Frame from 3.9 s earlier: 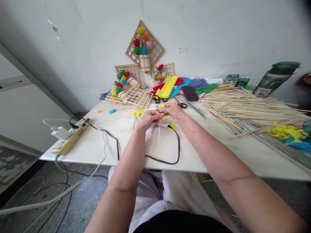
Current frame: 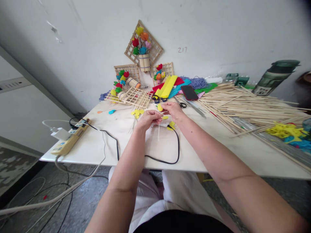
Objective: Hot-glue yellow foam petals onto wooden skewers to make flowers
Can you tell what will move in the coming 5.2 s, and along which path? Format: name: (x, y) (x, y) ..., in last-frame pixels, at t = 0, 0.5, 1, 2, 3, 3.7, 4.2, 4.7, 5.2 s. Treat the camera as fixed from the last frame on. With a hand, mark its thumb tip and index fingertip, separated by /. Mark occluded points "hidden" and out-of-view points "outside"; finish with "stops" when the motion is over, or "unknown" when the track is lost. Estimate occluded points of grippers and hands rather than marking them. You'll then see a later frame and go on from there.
yellow foam flower head: (160, 107) (159, 105) (159, 106) (164, 104) (166, 106) (163, 101) (162, 100) (146, 98) (137, 106)
thin flower stem stick: (159, 129) (159, 128) (159, 128) (158, 127) (155, 125) (154, 121) (154, 118) (144, 114) (134, 120)
left hand: (163, 115)/(160, 117) (162, 114)/(159, 117) (162, 114)/(159, 117) (164, 116)/(161, 118) (164, 115)/(161, 118) (161, 112)/(159, 116) (160, 111)/(157, 114) (147, 108)/(146, 111) (137, 116)/(137, 115)
right hand: (160, 105)/(161, 107) (157, 108)/(160, 110) (156, 109)/(160, 112) (159, 107)/(161, 107) (165, 100)/(166, 103) (162, 108)/(158, 104) (160, 103)/(161, 108) (171, 100)/(171, 103) (170, 105)/(170, 107)

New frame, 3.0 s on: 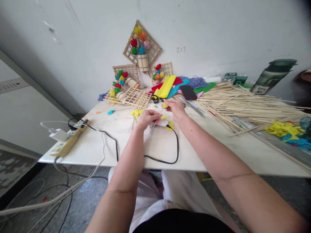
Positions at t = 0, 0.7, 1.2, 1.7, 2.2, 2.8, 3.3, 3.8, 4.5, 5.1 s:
yellow foam flower head: (165, 106) (162, 101) (161, 100) (145, 98) (136, 107) (134, 108) (135, 112) stops
thin flower stem stick: (154, 125) (153, 121) (153, 118) (143, 114) (133, 120) hidden hidden hidden hidden hidden
left hand: (163, 115)/(160, 118) (160, 112)/(157, 116) (159, 111)/(156, 114) (146, 109)/(145, 111) (136, 116)/(136, 115) (133, 117)/(132, 117) (131, 110)/(132, 111) (130, 107)/(122, 103) (132, 101)/(137, 101) (134, 98)/(140, 100)
right hand: (163, 100)/(165, 103) (161, 108)/(157, 104) (159, 103)/(159, 108) (170, 100)/(170, 103) (169, 105)/(169, 107) (168, 108)/(167, 110) (167, 107)/(167, 110) (167, 108)/(167, 110) (150, 114)/(149, 114) (132, 120)/(132, 120)

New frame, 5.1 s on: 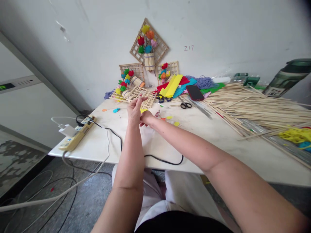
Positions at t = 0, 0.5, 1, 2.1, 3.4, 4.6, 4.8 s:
left hand: (140, 97)/(146, 99) (123, 84)/(123, 84) (128, 89)/(141, 91) (149, 99)/(167, 108) (150, 99)/(169, 105) (159, 104)/(161, 107) (162, 106)/(165, 105)
right hand: (137, 118)/(138, 119) (138, 121)/(139, 122) (143, 108)/(143, 108) (162, 107)/(160, 107) (173, 98)/(174, 102) (171, 102)/(175, 109) (167, 103)/(169, 106)

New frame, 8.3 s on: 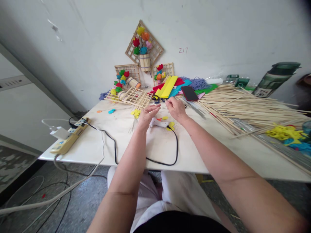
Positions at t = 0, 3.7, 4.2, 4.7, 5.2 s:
yellow foam flower head: (165, 118) (160, 110) (161, 109) (160, 109) (159, 107)
thin flower stem stick: hidden hidden hidden (190, 104) (180, 102)
right hand: (166, 101)/(166, 105) (200, 106)/(199, 107) (198, 107)/(196, 107) (196, 106)/(195, 105) (180, 103)/(182, 104)

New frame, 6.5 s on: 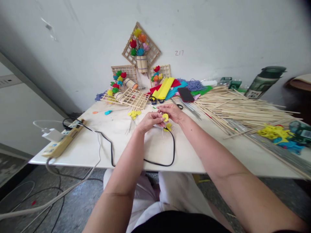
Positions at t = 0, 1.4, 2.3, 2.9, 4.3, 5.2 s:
yellow foam flower head: (165, 117) (160, 111) (150, 105) stops
thin flower stem stick: (161, 123) (160, 108) (152, 118) (153, 119) (156, 114) (156, 109)
left hand: (166, 119)/(165, 121) (161, 113)/(161, 114) (152, 107)/(150, 108) (148, 107)/(148, 108) (147, 106)/(147, 108) (150, 107)/(148, 109)
right hand: (159, 109)/(157, 109) (159, 105)/(161, 107) (152, 118)/(155, 118) (158, 122)/(159, 122) (161, 117)/(161, 118) (154, 109)/(161, 115)

